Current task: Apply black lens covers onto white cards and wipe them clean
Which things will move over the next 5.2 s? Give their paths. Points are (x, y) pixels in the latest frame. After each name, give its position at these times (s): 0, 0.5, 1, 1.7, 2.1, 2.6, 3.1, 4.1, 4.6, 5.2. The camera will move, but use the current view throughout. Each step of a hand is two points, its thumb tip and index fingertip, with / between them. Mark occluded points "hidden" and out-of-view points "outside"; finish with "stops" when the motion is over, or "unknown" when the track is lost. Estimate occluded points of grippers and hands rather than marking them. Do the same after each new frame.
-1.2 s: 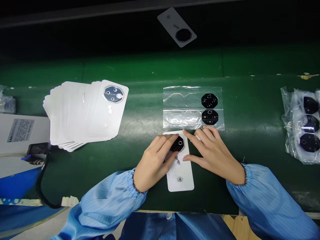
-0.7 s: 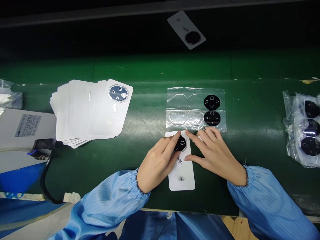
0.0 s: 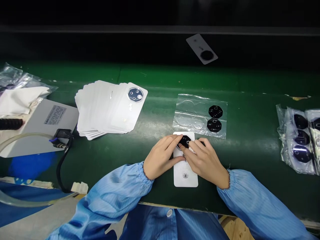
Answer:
white card with black lens cover: (185, 160) (188, 168) (178, 164) (185, 164) (182, 166) (184, 165) (186, 166) (193, 168) (192, 170) (191, 175)
small white wiping cloth: (202, 143) (206, 145) (210, 149) (211, 145) (210, 150) (214, 163) (218, 167) (230, 174) (231, 174) (231, 156)
left hand: (185, 158)/(185, 135) (189, 170)/(189, 138) (183, 148)/(182, 149) (182, 145)/(176, 150) (182, 147)/(174, 155) (183, 149)/(183, 150) (188, 154)/(188, 156) (195, 169)/(197, 166) (191, 165)/(197, 163) (186, 149)/(189, 151)
right hand: (188, 154)/(179, 145) (188, 150)/(188, 136) (198, 147)/(198, 150) (198, 142)/(206, 150) (198, 146)/(204, 154) (201, 158)/(209, 168) (205, 161)/(210, 172) (213, 167)/(215, 176) (214, 168)/(216, 176) (224, 161)/(232, 133)

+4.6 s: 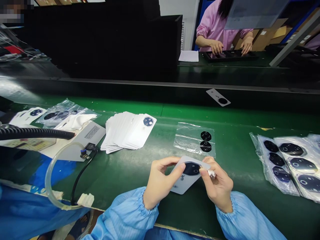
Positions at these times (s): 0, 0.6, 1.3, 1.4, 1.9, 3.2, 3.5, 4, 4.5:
white card with black lens cover: (186, 175) (186, 180) (189, 188) (185, 185) (185, 179) (184, 173) (182, 173) (179, 175) (181, 173)
small white wiping cloth: (211, 173) (208, 158) (216, 156) (217, 154) (202, 165) stops
left hand: (184, 164)/(188, 164) (181, 155)/(184, 158) (183, 157)/(185, 166) (179, 153)/(181, 162) (181, 153)/(179, 161) (182, 161)/(182, 157) (179, 159)/(179, 159) (178, 157)/(178, 158) (182, 161)/(179, 163)
right hand: (201, 171)/(202, 176) (205, 163)/(206, 143) (210, 153)/(211, 151) (214, 151)/(214, 149) (191, 162)/(193, 167) (195, 163)/(195, 164) (193, 165)/(193, 166) (192, 165)/(191, 166) (192, 164)/(191, 161)

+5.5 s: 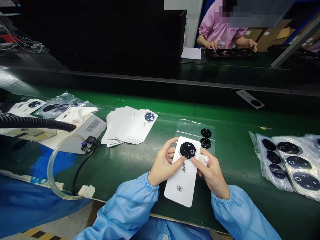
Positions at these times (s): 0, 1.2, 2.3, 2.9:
left hand: (186, 157)/(180, 138) (187, 158)/(181, 140) (186, 156)/(185, 143) (187, 161)/(190, 146)
right hand: (191, 157)/(190, 155) (189, 158)/(190, 159) (197, 152)/(200, 163) (197, 152)/(202, 163)

